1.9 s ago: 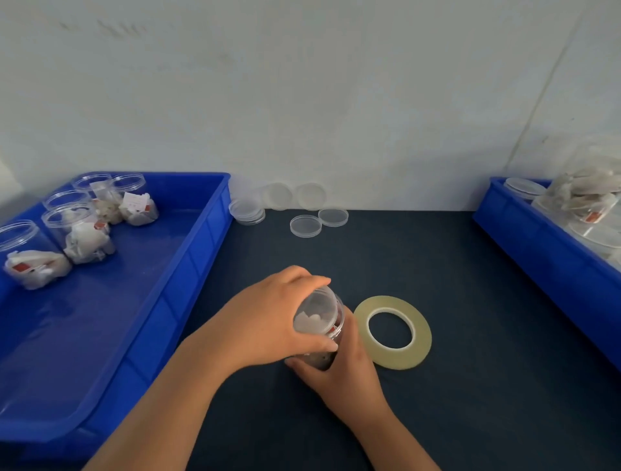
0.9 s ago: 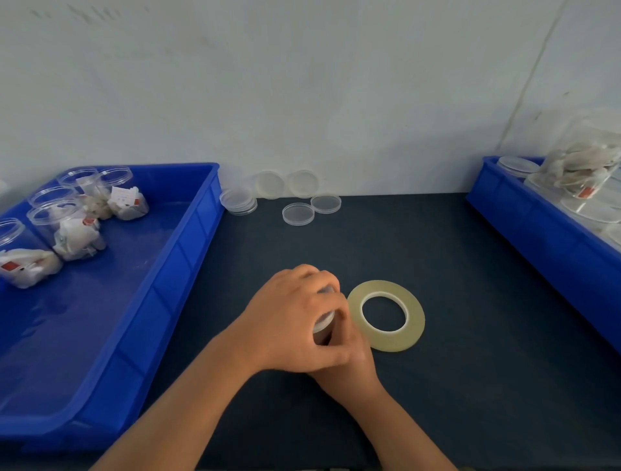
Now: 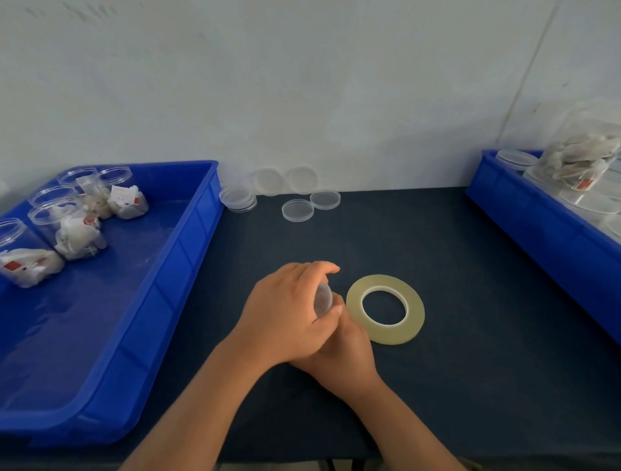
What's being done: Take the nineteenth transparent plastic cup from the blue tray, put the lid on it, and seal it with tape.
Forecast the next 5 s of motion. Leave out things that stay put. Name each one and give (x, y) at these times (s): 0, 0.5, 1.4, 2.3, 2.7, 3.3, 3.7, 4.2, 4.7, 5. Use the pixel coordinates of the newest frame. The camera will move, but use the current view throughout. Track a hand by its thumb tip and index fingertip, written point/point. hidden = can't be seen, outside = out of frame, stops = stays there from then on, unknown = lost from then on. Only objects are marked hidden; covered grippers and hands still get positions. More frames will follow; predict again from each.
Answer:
clear plastic cup with tea bags: (319, 320) (317, 316) (304, 328) (297, 311) (297, 311) (301, 315) (312, 342) (312, 343) (308, 342) (294, 342)
round clear plastic lid: (310, 296) (309, 301) (302, 295) (300, 290) (300, 290) (299, 290) (315, 298) (316, 300) (311, 297) (298, 297)
yellowish tape roll: (385, 309) (385, 309) (384, 308) (385, 312) (378, 323) (364, 316) (373, 328) (367, 327) (361, 329) (355, 344)
left hand: (340, 304)/(333, 268) (350, 304)/(312, 257) (337, 321)/(324, 252) (377, 336)/(374, 309) (358, 327)/(353, 327) (329, 314)/(260, 269) (310, 305)/(292, 268) (344, 318)/(308, 281) (329, 311)/(302, 282) (304, 307)/(293, 288)
right hand: (280, 343)/(300, 302) (291, 337)/(298, 304) (347, 346)/(364, 304) (402, 331)/(385, 339) (378, 341)/(370, 322) (362, 329)/(346, 328) (351, 315)/(341, 320) (348, 313)/(340, 323) (336, 318)/(336, 319) (344, 314)/(340, 311)

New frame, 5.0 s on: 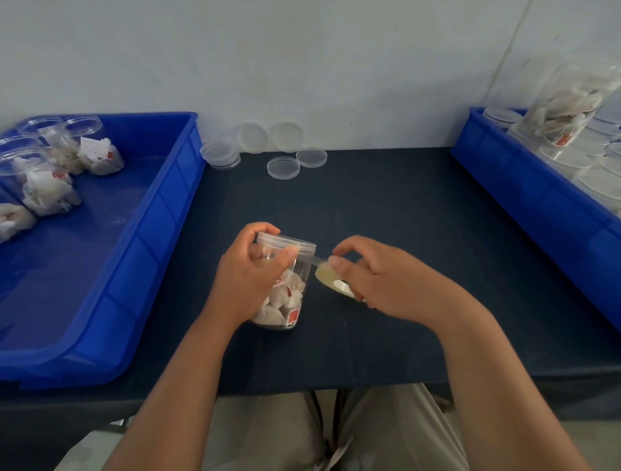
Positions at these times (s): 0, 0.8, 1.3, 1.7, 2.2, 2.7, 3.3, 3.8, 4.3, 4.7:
clear plastic cup with tea bags: (282, 286) (290, 298) (287, 288) (268, 282) (282, 294) (288, 289) (276, 281) (282, 291) (287, 289) (279, 282)
round clear plastic lid: (286, 243) (302, 255) (296, 250) (276, 242) (288, 248) (294, 249) (283, 241) (289, 245) (290, 250) (286, 241)
yellowish tape roll: (342, 284) (353, 269) (344, 276) (340, 262) (340, 266) (341, 276) (344, 260) (336, 264) (333, 273) (349, 261)
left hand: (292, 252)/(281, 236) (285, 250)/(288, 238) (315, 252)/(282, 223) (264, 228)/(273, 226) (265, 234)/(292, 246) (322, 258)/(278, 228) (278, 231)/(282, 232) (272, 235)/(290, 237) (316, 259)/(276, 226) (283, 230)/(280, 222)
right hand: (331, 257)/(327, 256) (330, 260)/(322, 248) (326, 273)/(327, 247) (334, 266)/(328, 250) (322, 257)/(311, 236) (324, 266)/(318, 246) (335, 257)/(330, 246) (319, 255)/(314, 235) (320, 271)/(319, 247) (344, 265)/(335, 243)

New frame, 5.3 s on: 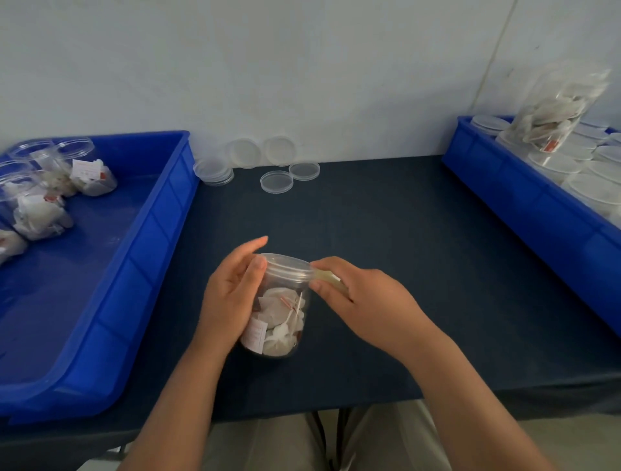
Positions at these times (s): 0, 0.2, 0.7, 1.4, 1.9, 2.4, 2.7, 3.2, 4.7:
clear plastic cup with tea bags: (278, 310) (280, 314) (268, 309) (280, 318) (286, 315) (294, 306) (291, 300) (295, 298) (286, 299)
yellowish tape roll: (335, 283) (334, 292) (338, 282) (340, 286) (347, 291) (344, 288) (334, 277) (378, 277) (374, 285)
left hand: (257, 257)/(269, 242) (315, 283)/(278, 247) (275, 262)/(273, 243) (275, 268)/(280, 242) (312, 287)/(285, 257) (335, 287)/(290, 254) (331, 285)/(284, 254) (313, 269)/(283, 243) (259, 253)/(274, 244)
right hand: (317, 280)/(314, 265) (317, 285)/(314, 280) (327, 284)/(323, 264) (315, 282)/(309, 264) (334, 295)/(327, 279) (341, 281)/(326, 287) (336, 277)/(324, 289) (338, 277)/(330, 251) (315, 255)/(299, 239)

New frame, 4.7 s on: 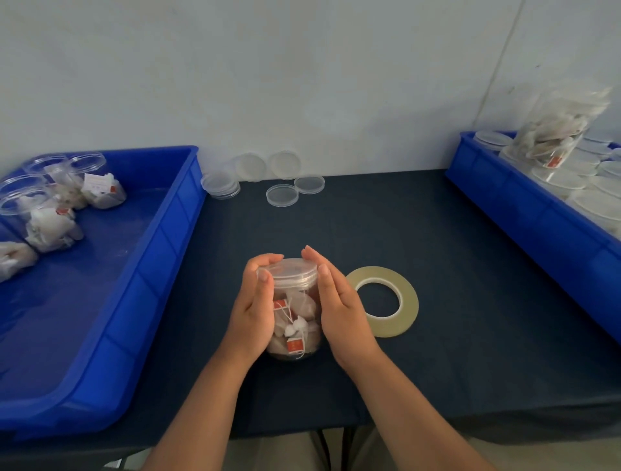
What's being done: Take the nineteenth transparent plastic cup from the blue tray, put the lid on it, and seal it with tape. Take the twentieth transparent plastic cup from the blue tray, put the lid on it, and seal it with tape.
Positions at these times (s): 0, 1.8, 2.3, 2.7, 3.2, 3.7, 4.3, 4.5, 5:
clear plastic cup with tea bags: (292, 314) hidden hidden hidden (586, 137) stops
round clear plastic lid: (290, 271) hidden hidden hidden outside hidden hidden hidden hidden
clear plastic cup with tea bags: (43, 220) (43, 220) (43, 220) (43, 220) (43, 220) (43, 220) (34, 221) (49, 216) (107, 146)

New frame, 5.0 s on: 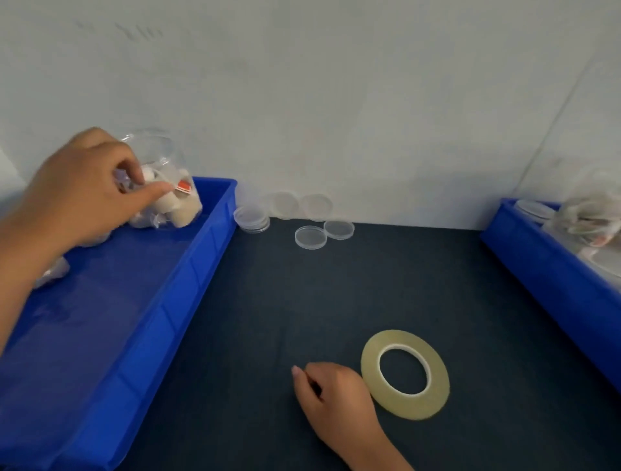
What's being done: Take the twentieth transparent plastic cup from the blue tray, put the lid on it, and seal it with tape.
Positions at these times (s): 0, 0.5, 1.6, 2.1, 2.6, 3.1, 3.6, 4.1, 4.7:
clear plastic cup with tea bags: (160, 181) (316, 354) (325, 342) (323, 355) (332, 368) (332, 376) (332, 384) (333, 377) (334, 369)
round clear plastic lid: (310, 237) (310, 237) (305, 266) (272, 292) (327, 332) (333, 326) (334, 358) (331, 359) (340, 354)
left hand: (166, 190)/(137, 181) (309, 383)/(288, 369) (319, 269)/(298, 266) (263, 257)/(280, 259) (338, 316)/(343, 287) (376, 364)/(341, 313) (355, 378)/(372, 350) (375, 364)/(326, 304) (366, 359)/(331, 297)
right hand: (295, 371)/(325, 399) (281, 391)/(325, 320) (286, 385)/(330, 320) (286, 383)/(329, 327) (288, 378)/(326, 322) (302, 370)/(316, 341) (294, 384)/(310, 336) (289, 387)/(308, 351) (294, 374)/(308, 344)

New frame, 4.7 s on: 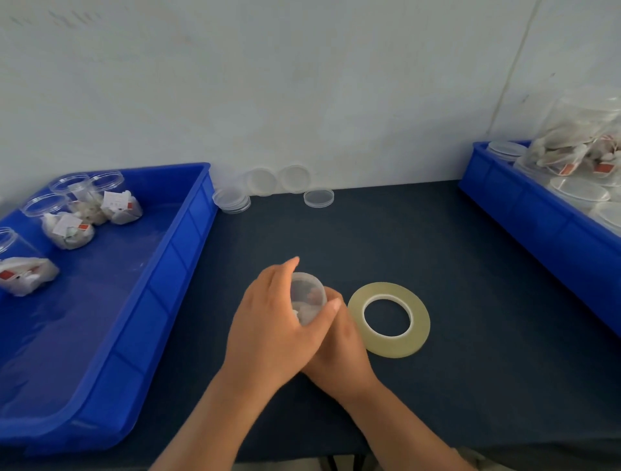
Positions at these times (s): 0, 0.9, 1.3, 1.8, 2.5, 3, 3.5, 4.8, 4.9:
yellowish tape roll: (388, 319) (388, 319) (390, 319) (371, 323) (364, 329) (362, 335) (370, 333) (356, 315) (356, 315)
clear plastic cup with tea bags: (307, 316) (299, 327) (287, 307) (287, 307) (287, 307) (287, 307) (287, 307) (302, 332) (302, 331)
round clear plastic lid: (301, 296) (290, 300) (286, 296) (286, 296) (286, 296) (286, 296) (286, 296) (310, 293) (309, 292)
left hand: (339, 305)/(303, 255) (322, 305)/(313, 260) (324, 304)/(324, 274) (350, 322)/(336, 286) (342, 329)/(338, 331) (347, 334)/(339, 330) (330, 345)/(324, 350) (330, 303)/(300, 264) (329, 303)/(299, 266)
right hand: (279, 331)/(289, 303) (271, 358)/(289, 278) (355, 346)/(382, 340) (386, 326)/(377, 329) (359, 352)/(355, 318) (367, 354)/(342, 324) (341, 352)/(328, 325) (333, 304)/(332, 322) (333, 303)/(332, 321)

